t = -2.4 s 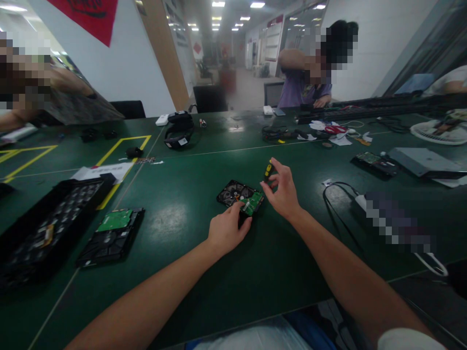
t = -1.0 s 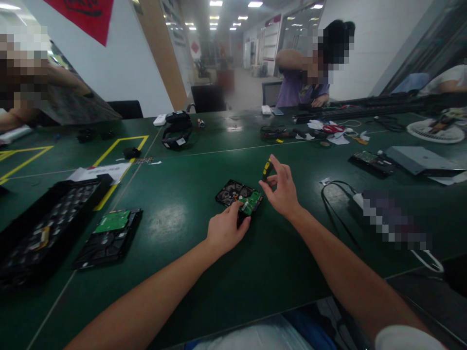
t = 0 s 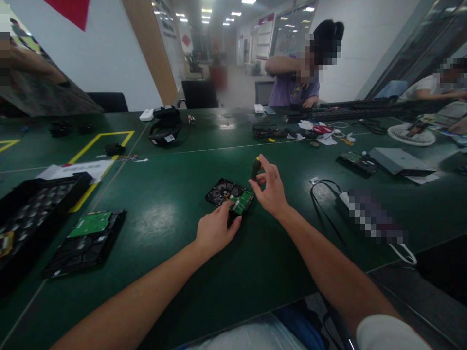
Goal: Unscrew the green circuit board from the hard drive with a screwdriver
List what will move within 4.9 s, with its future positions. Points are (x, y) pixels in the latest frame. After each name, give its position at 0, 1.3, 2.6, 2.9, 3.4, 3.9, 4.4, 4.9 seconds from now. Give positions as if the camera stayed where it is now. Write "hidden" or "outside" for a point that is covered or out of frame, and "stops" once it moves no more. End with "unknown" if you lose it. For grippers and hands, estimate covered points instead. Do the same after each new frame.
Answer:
black and yellow screwdriver: (255, 173) (256, 173) (255, 172) (256, 173) (255, 173) (264, 178) (263, 180) (260, 174)

